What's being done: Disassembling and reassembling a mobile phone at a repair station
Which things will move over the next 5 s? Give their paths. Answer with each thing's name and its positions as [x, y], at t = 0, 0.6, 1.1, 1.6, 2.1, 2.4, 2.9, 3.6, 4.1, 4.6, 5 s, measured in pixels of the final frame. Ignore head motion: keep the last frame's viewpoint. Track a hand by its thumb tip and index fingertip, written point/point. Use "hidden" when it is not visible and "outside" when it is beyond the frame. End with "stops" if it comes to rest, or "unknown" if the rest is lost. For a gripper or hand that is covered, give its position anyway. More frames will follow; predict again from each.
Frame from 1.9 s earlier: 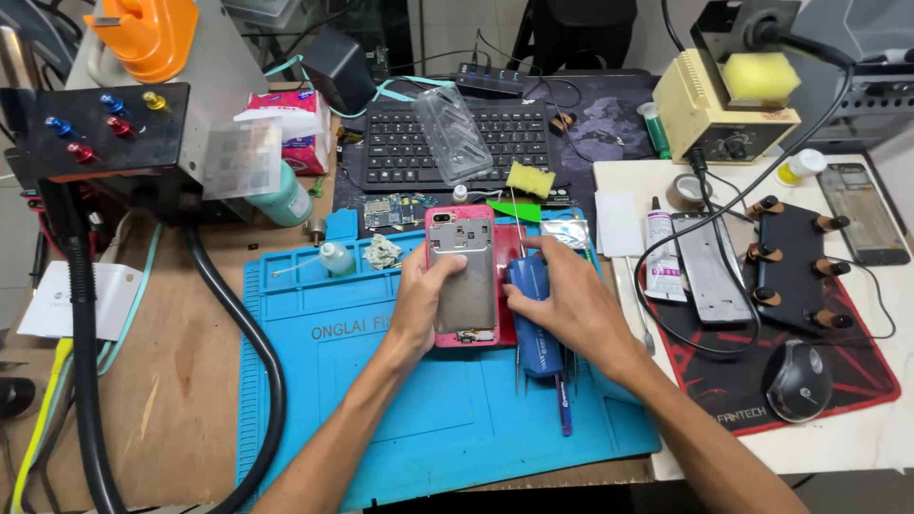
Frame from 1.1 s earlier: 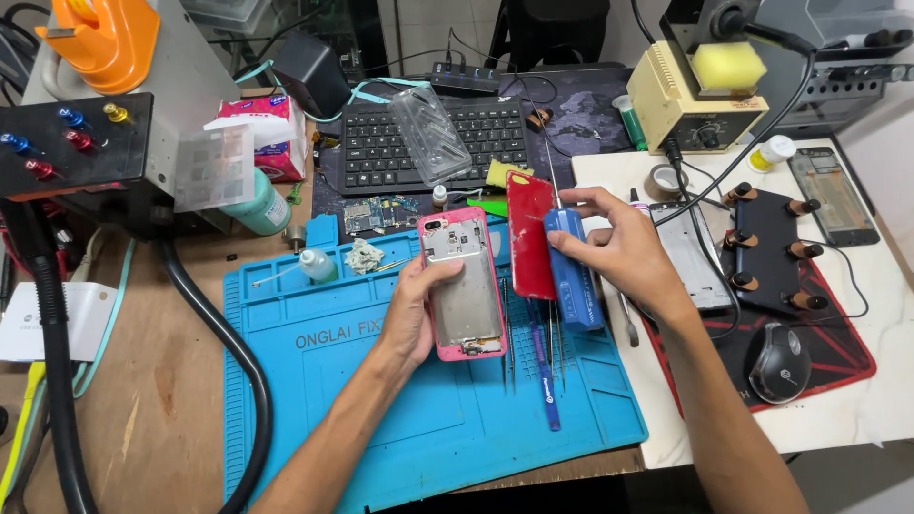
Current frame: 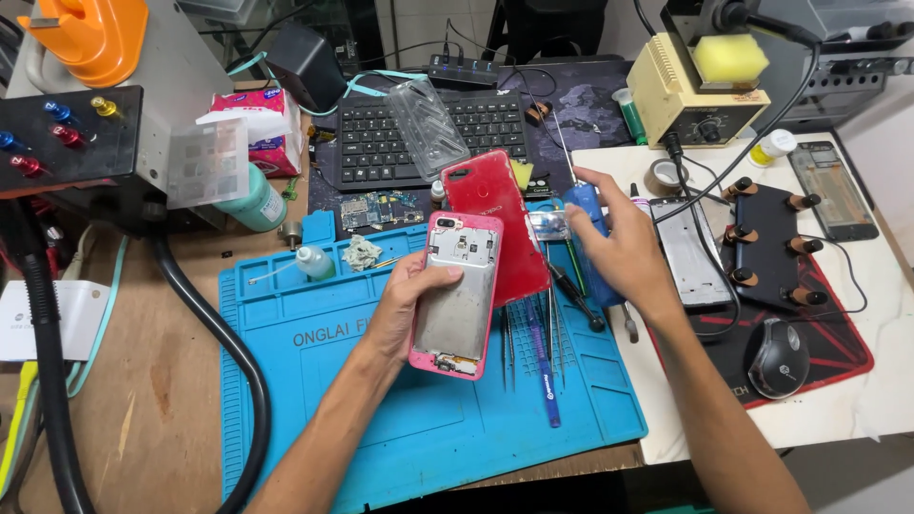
pink phone body with exposed metal interior: [456, 296] [455, 291] [456, 290] [437, 278] [433, 279] [432, 273] [389, 248] [475, 304] [452, 283] [458, 276] [509, 296]
red phone back cover with grey inside: [500, 221] [493, 211] [480, 200] [463, 188] [466, 206] [481, 222] [444, 308] [383, 271] stops
left hand: [466, 271]/[470, 261] [462, 268]/[464, 258] [468, 260]/[467, 254] [448, 252]/[447, 247] [444, 251]/[443, 246] [441, 251]/[439, 244] [385, 213]/[390, 209] [494, 269]/[490, 272] [440, 226]/[456, 257] [445, 228]/[461, 252] [315, 194]/[330, 211]
right hand: [571, 211]/[575, 171] [557, 211]/[568, 186] [512, 242]/[519, 243] [500, 261]/[500, 249] [517, 242]/[505, 256] [516, 243]/[510, 216] [474, 302]/[458, 271] [516, 246]/[520, 265] [513, 238]/[490, 238] [474, 264]/[462, 240] [505, 250]/[483, 271]

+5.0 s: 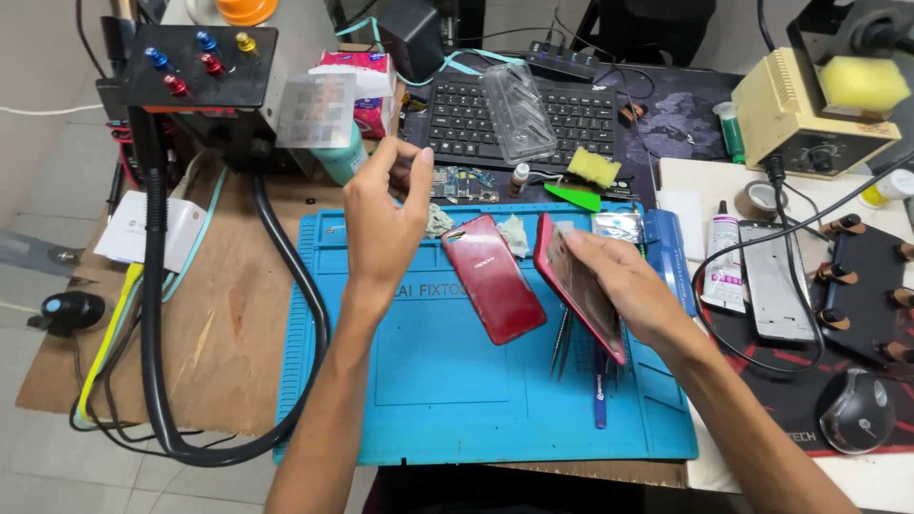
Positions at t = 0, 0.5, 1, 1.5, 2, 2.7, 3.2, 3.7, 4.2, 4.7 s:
pink phone body with exposed metal interior: [578, 288] [517, 291] [509, 268] [537, 264] [549, 282] [574, 255] [590, 267] [557, 264] [530, 281] [672, 191]
red phone back cover with grey inside: [493, 278] [493, 278] [493, 278] [493, 278] [461, 271] [361, 230] [374, 237] [385, 257] stops
small translucent bottle with white cap: [393, 220] [391, 221] [396, 194] [401, 169] [405, 146] stops
crumpled stained tissue: [437, 221] [437, 221] [437, 221] [437, 221] [437, 221] [437, 221] [440, 224] [476, 207] [465, 223] [522, 195]
small crumpled white tissue: [513, 234] hidden hidden hidden [509, 226] [512, 226] [517, 235] [500, 220] [472, 222] hidden
left hand: [424, 151]/[433, 171] [404, 233]/[389, 197] [394, 171]/[397, 114] [409, 153]/[404, 92] [462, 281]/[462, 239] [374, 242]/[376, 186] [426, 234]/[431, 214] [466, 206]/[465, 205] [479, 227]/[495, 203] [542, 189]/[535, 216]
right hand: [583, 242]/[556, 259] [461, 240]/[458, 256] [451, 216]/[448, 229] [480, 205]/[480, 219] [503, 241]/[519, 254] [522, 205]/[514, 213] [538, 239]/[533, 224] [517, 213]/[519, 208] [492, 227]/[482, 231] [626, 149]/[624, 154]

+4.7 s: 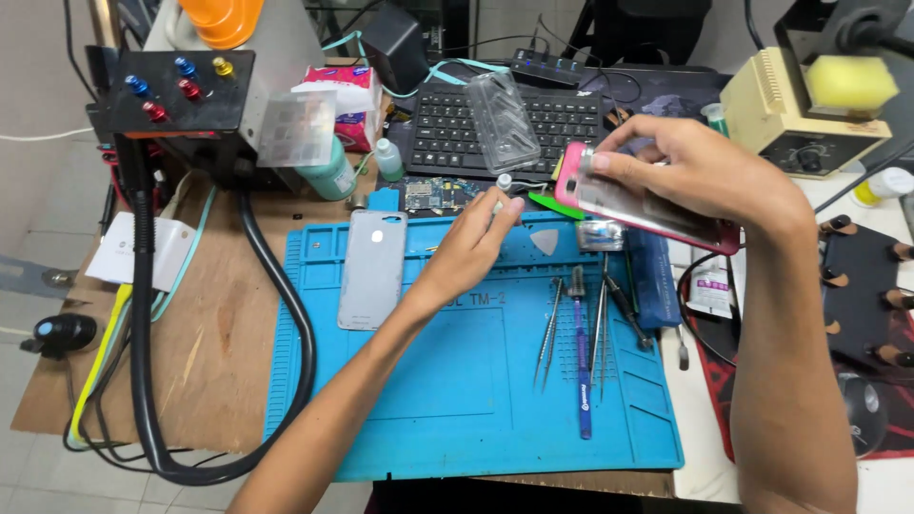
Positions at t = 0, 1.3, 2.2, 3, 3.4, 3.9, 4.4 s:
pink phone body with exposed metal interior: [646, 201] [794, 134] [715, 157] [596, 268] [595, 284] stops
crumpled stained tissue: [498, 208] hidden hidden [669, 160] stops
black corded soldering iron: [885, 37] [885, 37] [885, 37] [912, 58] outside outside outside
left hand: [517, 202]/[513, 228] [686, 191]/[710, 137] [657, 163]/[653, 173] [597, 254]/[604, 242] [598, 270]/[604, 259] [602, 272]/[612, 263] [599, 274]/[602, 268]
right hand: [596, 161]/[598, 164] [750, 145]/[787, 85] [667, 155]/[696, 113] outside outside outside outside

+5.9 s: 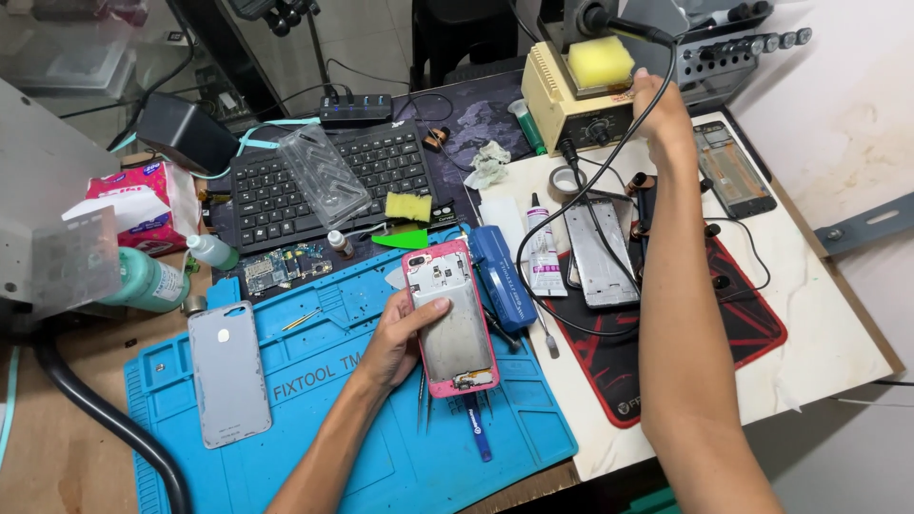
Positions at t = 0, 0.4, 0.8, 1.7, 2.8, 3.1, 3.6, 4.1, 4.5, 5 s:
pink phone body with exposed metal interior: [450, 318] [450, 319] [450, 319] [451, 320] [419, 307] [382, 325] [351, 350] [355, 348] stops
black corded soldering iron: [634, 27] [634, 27] [634, 27] [634, 27] [634, 27] [634, 27] [634, 27] [634, 27] [629, 30] [667, 44]
left hand: [447, 304]/[459, 286] [447, 305]/[459, 287] [447, 306]/[461, 288] [448, 307]/[461, 287] [427, 282]/[429, 271] [373, 315]/[383, 288] [343, 335]/[322, 329] [355, 312]/[336, 331] [469, 278]/[428, 306] [533, 232]/[546, 266]
right hand: [644, 67]/[629, 95] [631, 58]/[622, 63] [632, 47]/[623, 65] [633, 73]/[611, 78] [440, 265]/[431, 259] [392, 331]/[382, 311] [356, 364]/[348, 334] [392, 315]/[386, 291] [650, 32]/[679, 59] [729, 45]/[685, 106]

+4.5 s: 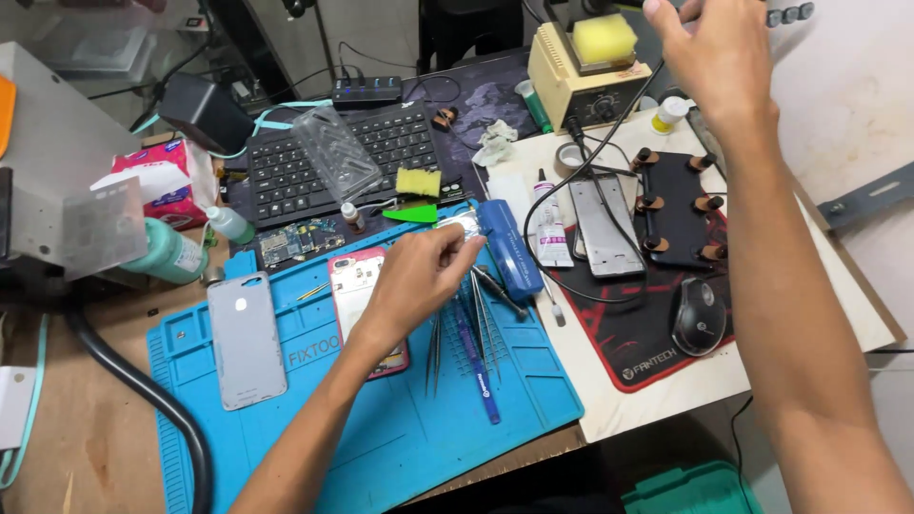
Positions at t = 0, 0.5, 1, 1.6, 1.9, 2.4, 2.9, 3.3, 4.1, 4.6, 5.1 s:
black corded soldering iron: [636, 4] [673, 9] [478, 148] [460, 121] [468, 123] [498, 121] [546, 76] [543, 66] [549, 63] stops
left hand: [481, 241]/[441, 268] [543, 186]/[556, 221] [502, 153]/[519, 152] [499, 159]/[512, 147] [488, 156]/[506, 150] [515, 157]/[525, 156] [563, 123]/[568, 119] [578, 76]/[552, 73] [576, 74]/[566, 89] stops
right hand: [655, 3]/[684, 30] [731, 4]/[690, 69] [572, 204]/[528, 223] [540, 227]/[528, 257] [547, 243]/[531, 269] [595, 199]/[599, 199] [592, 142]/[600, 137] [575, 131]/[590, 140] [576, 127]/[583, 142] [574, 140]/[597, 163] [564, 166]/[596, 124]

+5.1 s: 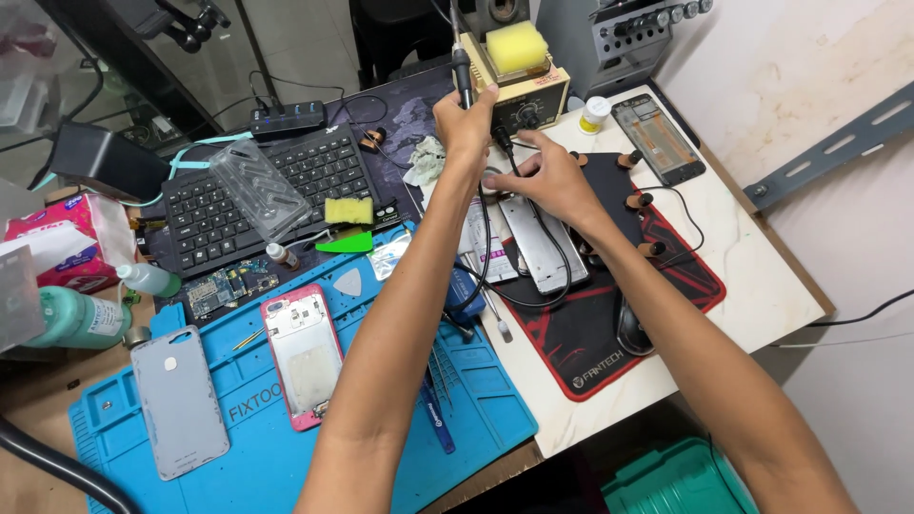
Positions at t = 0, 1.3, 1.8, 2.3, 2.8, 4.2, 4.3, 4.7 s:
silver phone screen panel: [543, 244] [547, 270] stops
left hand: [492, 84]/[484, 99] [491, 85]/[476, 81] [490, 85]/[482, 86] stops
right hand: [486, 181]/[517, 132] [494, 143]/[517, 159] [498, 137]/[514, 154] [499, 139]/[517, 158] [499, 139]/[517, 158] [498, 136]/[513, 153] [496, 137]/[513, 151] [494, 137]/[515, 142]

